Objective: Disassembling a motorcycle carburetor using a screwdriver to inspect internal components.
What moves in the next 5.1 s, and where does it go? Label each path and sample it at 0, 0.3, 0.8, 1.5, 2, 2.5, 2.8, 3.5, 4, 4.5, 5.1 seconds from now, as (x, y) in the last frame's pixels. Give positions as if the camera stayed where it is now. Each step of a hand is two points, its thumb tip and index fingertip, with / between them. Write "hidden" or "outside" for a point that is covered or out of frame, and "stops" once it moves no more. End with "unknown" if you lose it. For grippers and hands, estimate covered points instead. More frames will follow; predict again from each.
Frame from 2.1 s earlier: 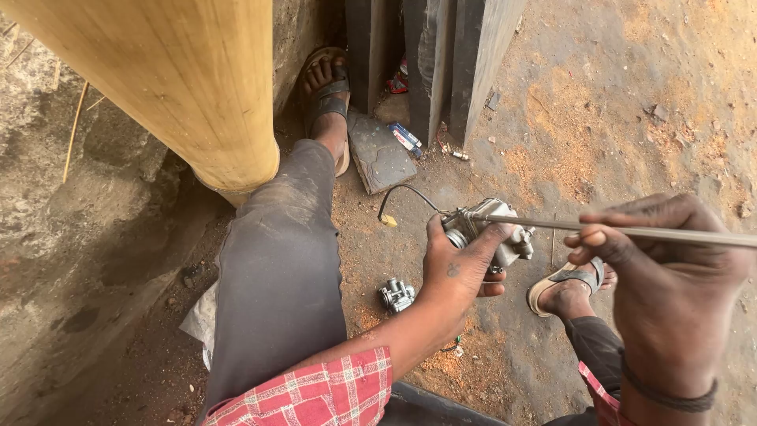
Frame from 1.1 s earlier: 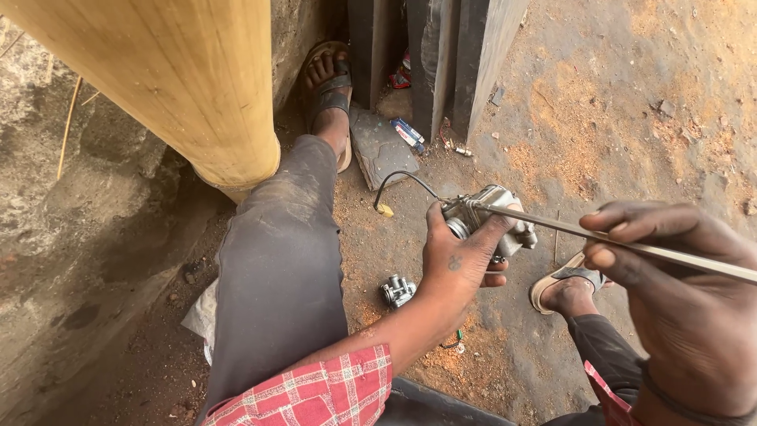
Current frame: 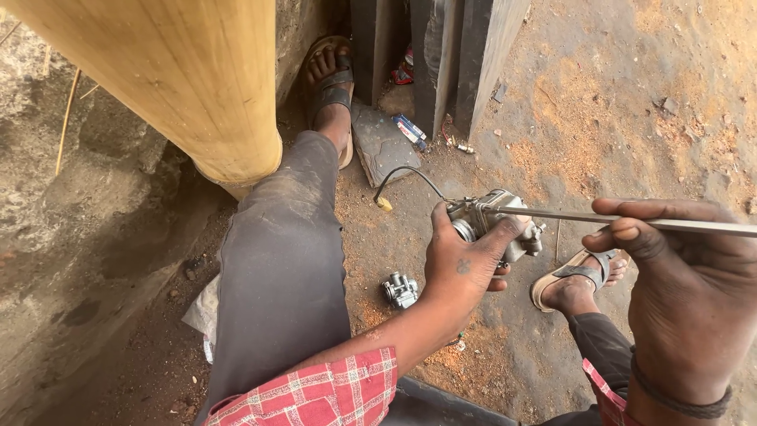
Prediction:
long screwdriver with green handle: (686, 226) (701, 236) (737, 255) outside outside (725, 327) (667, 338) outside outside outside outside
left hand: (522, 223)/(473, 213) (523, 220)/(471, 208) (524, 230)/(462, 201) (519, 227)/(482, 205) (519, 227)/(464, 207) (515, 222)/(471, 209) (507, 218)/(468, 208) (517, 232)/(447, 217) (521, 232)/(456, 212) (525, 234)/(446, 211) (522, 235)/(449, 208)
right hand: (621, 217)/(633, 208) (724, 241)/(690, 246) (677, 233)/(694, 221) (659, 236)/(671, 229) (630, 265)/(643, 232) (588, 282)/(602, 252) (569, 284)/(569, 261) (640, 216)/(658, 214) (643, 217)/(653, 217) (652, 222)/(653, 204) (654, 219)/(653, 204)

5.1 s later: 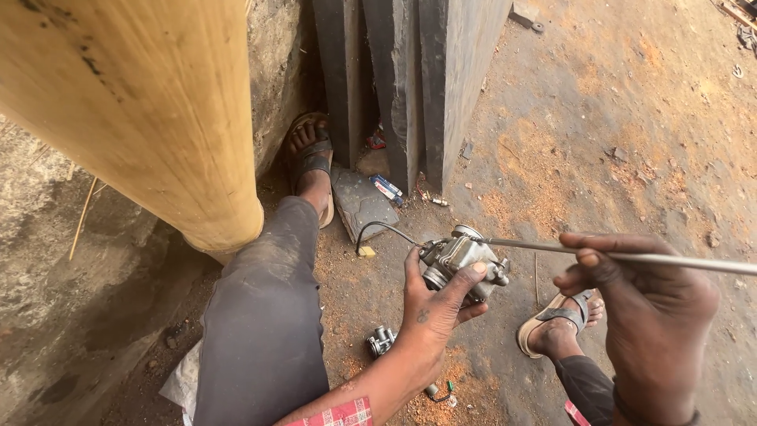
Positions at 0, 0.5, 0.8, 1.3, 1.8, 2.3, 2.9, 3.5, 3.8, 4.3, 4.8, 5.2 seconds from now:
silver carburetor with black wire: (464, 263) (466, 270) (472, 277) (471, 269) (467, 262) (463, 255) (458, 248) (489, 260) (474, 254) (461, 247) (455, 245) (447, 234)
long screwdriver with green handle: (674, 260) (676, 261) (680, 266) (680, 269) (673, 269) (672, 280) (666, 302) (694, 299) (681, 334) (669, 308) (662, 296) (649, 340)
left hand: (482, 273)/(419, 249) (486, 276)/(430, 253) (492, 282)/(442, 260) (488, 279)/(428, 258) (488, 273)/(431, 248) (480, 270)/(421, 244) (478, 263)/(411, 236) (502, 284)/(434, 236) (453, 240)/(430, 229) (440, 234)/(416, 227) (440, 233)/(409, 225) (435, 228)/(405, 219)
right hand: (588, 254)/(586, 241) (596, 264)/(597, 245) (584, 252)/(601, 252) (597, 258)/(610, 259) (597, 268)/(609, 252) (592, 276)/(593, 258) (597, 284)/(599, 266) (677, 296)/(672, 277) (633, 334)/(633, 323) (610, 301)/(609, 285) (608, 269)/(623, 277) (544, 318)/(567, 301)

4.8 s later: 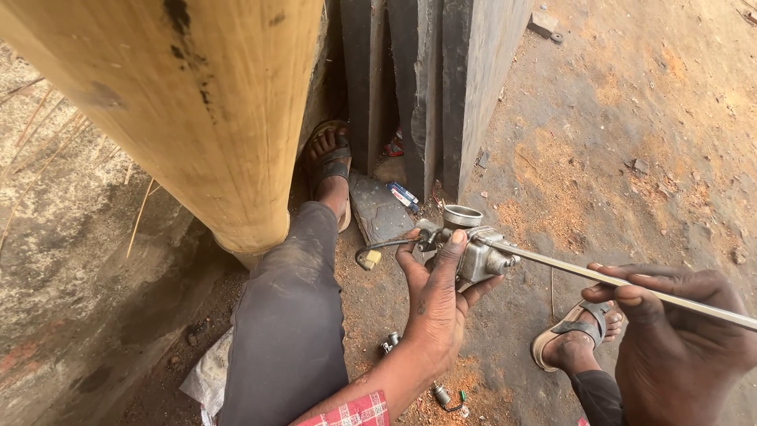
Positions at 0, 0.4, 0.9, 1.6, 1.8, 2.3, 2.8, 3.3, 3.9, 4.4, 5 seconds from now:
silver carburetor with black wire: (471, 250) (464, 239) (467, 240) (476, 238) (475, 237) (466, 229) (441, 245) (473, 222) (480, 243) (470, 251) (469, 254)
long screwdriver with green handle: (680, 302) (667, 345) (671, 325) (702, 355) (704, 370) (442, 368) (358, 368) (358, 368) (358, 368) (449, 329) (701, 357)
left hand: (456, 238)/(426, 230) (452, 232)/(421, 224) (460, 239)/(421, 221) (479, 244)/(424, 221) (483, 249)/(426, 216) (448, 223)/(443, 216) (429, 239)/(424, 243) (450, 211)/(474, 221) (466, 236)/(456, 231) (468, 244)/(445, 231) (467, 249)/(432, 237)
right hand: (625, 276)/(641, 284) (560, 322)/(584, 306) (602, 285)/(625, 297) (618, 291)/(616, 321) (607, 294)/(610, 318) (596, 372)/(615, 383) (405, 387)/(406, 390) (395, 372)/(398, 369) (386, 303)/(387, 305) (447, 318)/(447, 326) (674, 344)/(703, 342)

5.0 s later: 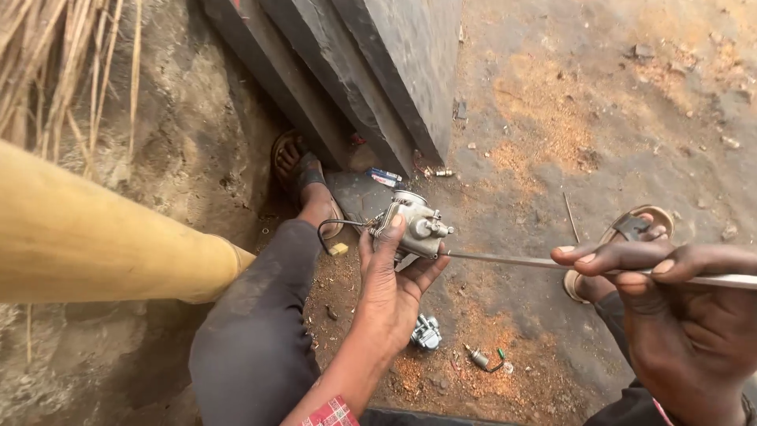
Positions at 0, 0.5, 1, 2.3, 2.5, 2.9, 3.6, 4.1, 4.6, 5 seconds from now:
long screwdriver with green handle: (668, 275) (638, 256) (628, 254) (616, 270) (620, 276) (615, 238) (620, 248) (626, 247) (627, 259) (627, 269)
left hand: (398, 226)/(380, 219) (401, 224)/(387, 222) (399, 223)/(385, 219) (398, 223)/(382, 216) (402, 226)/(378, 225) (403, 227)/(373, 233) (402, 225)/(376, 229) (400, 229)/(374, 231) (405, 228)/(376, 233) (402, 226)/(387, 226)
right hand: (628, 270)/(658, 259) (643, 255)/(645, 231) (639, 258)/(640, 235) (616, 281)/(626, 267) (587, 280)/(619, 254) (557, 249)/(574, 228) (541, 256)/(554, 241) (539, 263)/(536, 244) (525, 273)/(518, 256) (522, 269)/(521, 243)

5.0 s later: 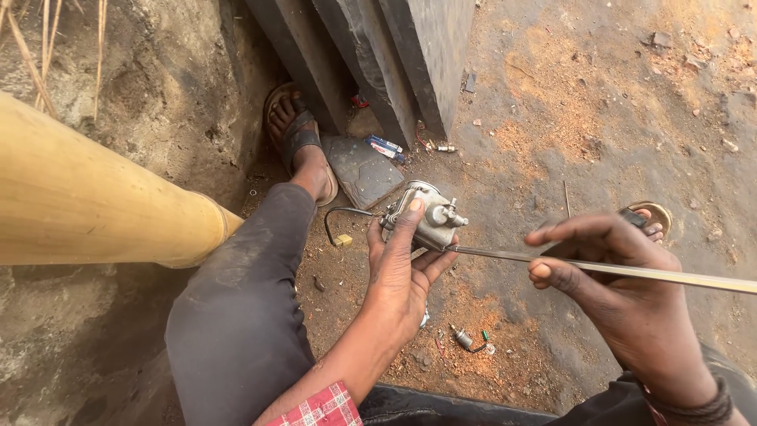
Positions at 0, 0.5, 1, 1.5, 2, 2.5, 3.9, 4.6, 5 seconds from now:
silver carburetor with black wire: (426, 218) (433, 223) (426, 220) (431, 228) (424, 225) (427, 230) (425, 229) (427, 236) (437, 246)
long screwdriver with green handle: (668, 276) (670, 260) (674, 259) (644, 210) (646, 249) (657, 244) (640, 226) (655, 201) (639, 208)
left hand: (417, 209)/(396, 207) (422, 214)/(386, 219) (411, 212)/(386, 215) (416, 215)/(385, 223) (406, 211)/(402, 222) (409, 212)/(407, 226) (414, 211)/(376, 227) (416, 217)/(376, 242) (427, 230)/(384, 247)
right hand: (548, 267)/(550, 239) (546, 261)/(563, 258) (540, 266)/(533, 250) (512, 262)/(509, 235) (496, 266)/(491, 245) (499, 262)/(511, 248) (478, 258)/(493, 244) (494, 261)/(494, 241) (486, 259)/(504, 253)

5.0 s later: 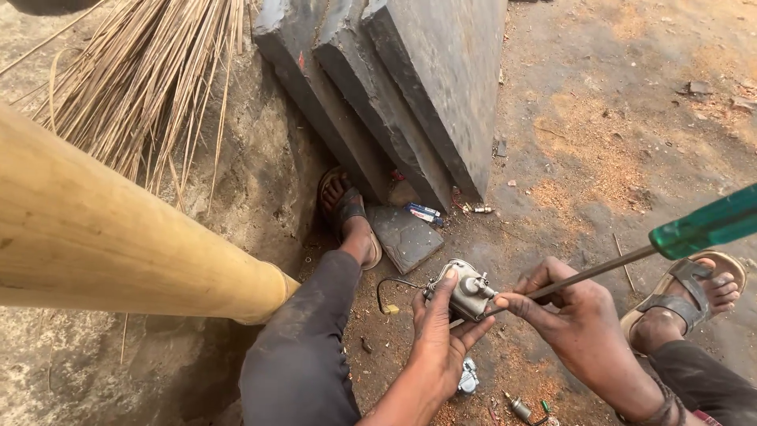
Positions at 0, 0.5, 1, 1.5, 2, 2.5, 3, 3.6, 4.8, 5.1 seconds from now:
silver carburetor with black wire: (464, 291) (458, 280) (454, 283) (448, 280) (455, 276) (472, 279) (475, 283) (473, 281) (480, 294) (479, 294)
long screwdriver with green handle: (639, 253) (657, 271) (634, 287) (640, 299) (726, 283) (733, 332) (716, 341) (692, 387) (629, 249) (640, 267)
left hand: (452, 277)/(417, 294) (445, 270)/(415, 287) (441, 271)/(410, 292) (436, 268)/(405, 287) (444, 270)/(452, 275) (456, 269)/(471, 280) (460, 274)/(467, 280) (458, 272)/(455, 275) (468, 281)/(463, 288) (467, 280)/(464, 286)
right hand: (506, 302)/(523, 296) (519, 306)/(516, 298) (500, 308)/(509, 304) (498, 308)/(509, 308) (551, 290)/(563, 280) (547, 300)/(558, 290) (545, 303)/(558, 293) (526, 306)/(542, 285) (528, 289)/(526, 277) (512, 287)/(531, 285)

